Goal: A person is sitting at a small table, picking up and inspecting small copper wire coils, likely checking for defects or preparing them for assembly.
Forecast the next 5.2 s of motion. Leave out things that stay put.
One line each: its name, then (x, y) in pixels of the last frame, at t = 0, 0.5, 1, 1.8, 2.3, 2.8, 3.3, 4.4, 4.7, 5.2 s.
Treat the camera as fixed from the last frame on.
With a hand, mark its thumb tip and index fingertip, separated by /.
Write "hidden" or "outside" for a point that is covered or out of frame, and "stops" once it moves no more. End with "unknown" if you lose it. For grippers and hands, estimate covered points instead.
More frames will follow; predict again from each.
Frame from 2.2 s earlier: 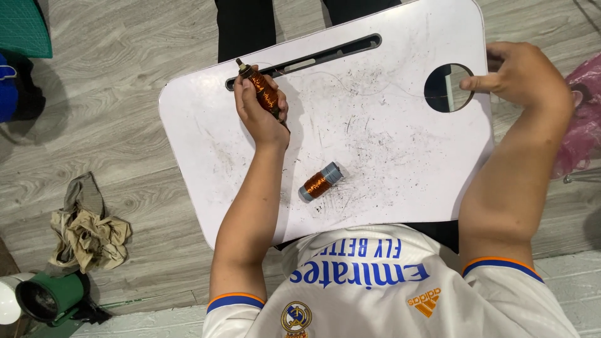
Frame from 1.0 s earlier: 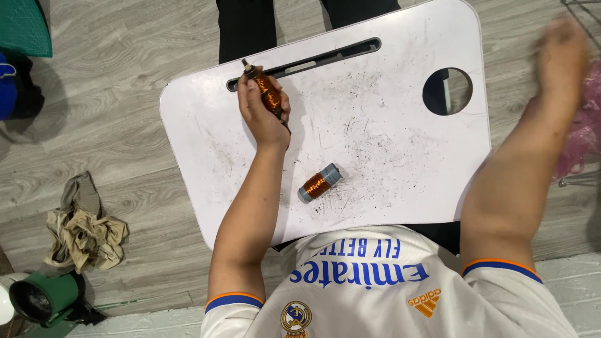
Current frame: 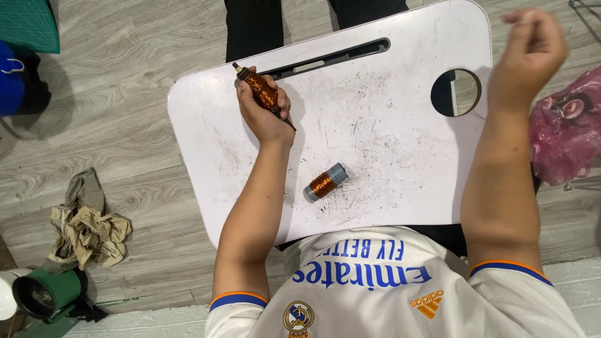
copper wire coil on a metal shaft: (262, 93) (262, 94) (310, 99) (304, 99) (318, 100) (326, 100) (343, 119) (341, 113) (346, 130) (337, 105)
left hand: (244, 83)/(256, 71) (244, 86)/(256, 72) (308, 95)/(313, 80) (292, 84)/(309, 74) (314, 88)/(324, 76) (333, 95)/(339, 80) (353, 133)/(361, 94) (352, 126)/(357, 92) (357, 138)/(357, 90) (355, 114)/(348, 80)
right hand: (527, 16)/(507, 23) outside (384, 91)/(381, 67) (355, 110)/(354, 110) (373, 102)/(357, 74) (350, 111)/(349, 109) (356, 120)/(360, 122) (354, 116)/(362, 118) (352, 113)/(355, 115) (358, 109)/(360, 114)

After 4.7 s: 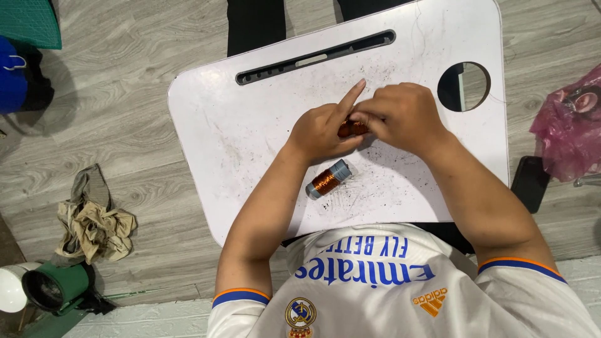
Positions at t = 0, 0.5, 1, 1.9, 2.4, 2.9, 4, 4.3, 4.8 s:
copper wire coil on a metal shaft: (350, 128) (340, 103) (350, 110) (353, 122) (347, 104) (357, 130) (350, 114) (359, 130) (343, 100)
left hand: (361, 136)/(361, 87) (360, 111)/(352, 77) (364, 130)/(360, 88) (367, 133)/(368, 101) (367, 123)/(357, 79) (369, 137)/(370, 90) (368, 140)/(366, 92) (373, 141)/(372, 93) (364, 118)/(352, 78)
right hand: (356, 111)/(359, 113) (363, 106)/(365, 111) (361, 125)/(367, 124) (371, 107)/(365, 103) (366, 115)/(372, 116) (360, 113)/(365, 114) (363, 116)/(366, 116) (362, 108)/(365, 111) (368, 112)/(364, 109)

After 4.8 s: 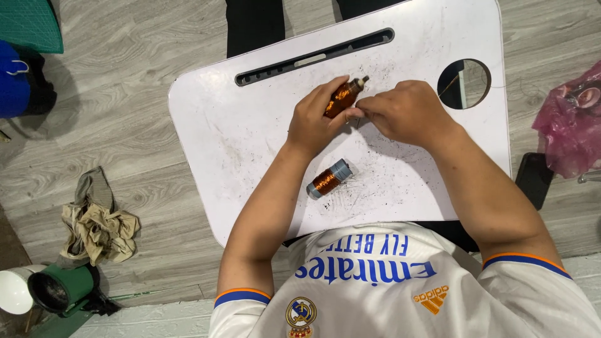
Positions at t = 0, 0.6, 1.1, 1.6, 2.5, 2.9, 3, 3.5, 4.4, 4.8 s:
copper wire coil on a metal shaft: (341, 99) (358, 129) (347, 102) (354, 111) (336, 115) (344, 98) (348, 102) (361, 129) (358, 130) (350, 120)
left hand: (362, 116)/(350, 76) (374, 141)/(370, 92) (367, 119)/(356, 79) (367, 125)/(363, 95) (355, 123)/(350, 88) (350, 109)/(352, 77) (356, 116)/(360, 78) (373, 141)/(377, 99) (374, 141)/(372, 96) (368, 130)/(365, 100)

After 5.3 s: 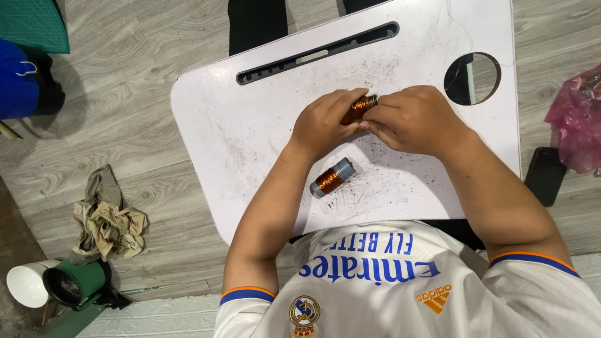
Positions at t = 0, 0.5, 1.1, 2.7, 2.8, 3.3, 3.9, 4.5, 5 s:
copper wire coil on a metal shaft: (355, 110) (363, 129) (362, 127) (358, 126) (357, 124) (308, 93) (276, 84) (329, 98) (342, 111)
left hand: (373, 131)/(366, 88) (373, 141)/(373, 91) (376, 141)/(368, 82) (372, 139)/(367, 87) (374, 140)/(363, 83) (315, 87)/(300, 52) (259, 70)/(269, 47) (345, 107)/(336, 60) (357, 126)/(355, 81)
right hand: (366, 121)/(372, 118) (359, 113)/(362, 111) (371, 108)/(364, 106) (365, 108)/(379, 105) (373, 105)/(388, 98) outside/(532, 32) (539, 22)/(576, 3) (398, 89)/(390, 66) (367, 101)/(358, 99)

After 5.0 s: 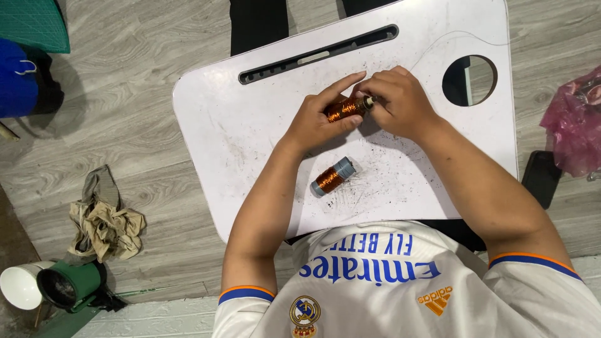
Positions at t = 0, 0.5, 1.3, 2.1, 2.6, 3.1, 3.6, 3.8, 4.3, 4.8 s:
copper wire coil on a metal shaft: (345, 109) (335, 98) (353, 113) (352, 116) (353, 104) (366, 126) (355, 102) (359, 106) (365, 127) (357, 106)
left hand: (360, 123)/(358, 79) (351, 102)/(351, 82) (372, 133)/(371, 94) (370, 130)/(369, 88) (370, 122)/(364, 81) (376, 139)/(379, 93) (371, 119)/(365, 80) (368, 125)/(368, 88) (380, 139)/(374, 99) (372, 122)/(368, 87)
right hand: (369, 100)/(360, 98) (366, 109)/(365, 110) (364, 118)/(367, 117) (371, 101)/(367, 97) (369, 110)/(375, 111) (367, 105)/(372, 104) (370, 111)/(379, 111) (372, 112)/(376, 115) (377, 98)/(374, 98) (378, 115)/(382, 116)

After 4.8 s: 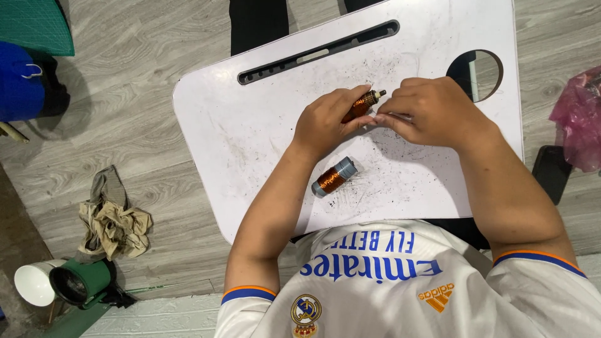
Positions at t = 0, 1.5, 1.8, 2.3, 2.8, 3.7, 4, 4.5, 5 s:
copper wire coil on a metal shaft: (358, 106) (361, 124) (362, 126) (337, 111) (308, 84) (304, 79) (322, 88) (333, 102) (345, 99)
left hand: (374, 122)/(368, 87) (375, 130)/(370, 108) (374, 138)/(364, 107) (352, 116)/(347, 94) (313, 73)/(309, 62) (307, 74)/(306, 64) (334, 90)/(330, 71) (348, 108)/(344, 87) (362, 102)/(357, 80)
right hand: (379, 116)/(384, 116) (372, 97)/(373, 103) (365, 109)/(374, 100) (364, 100)/(365, 99) (411, 90)/(426, 91) (465, 77)/(488, 37) (438, 81)/(432, 77) (367, 93)/(364, 92) (367, 113)/(371, 114)

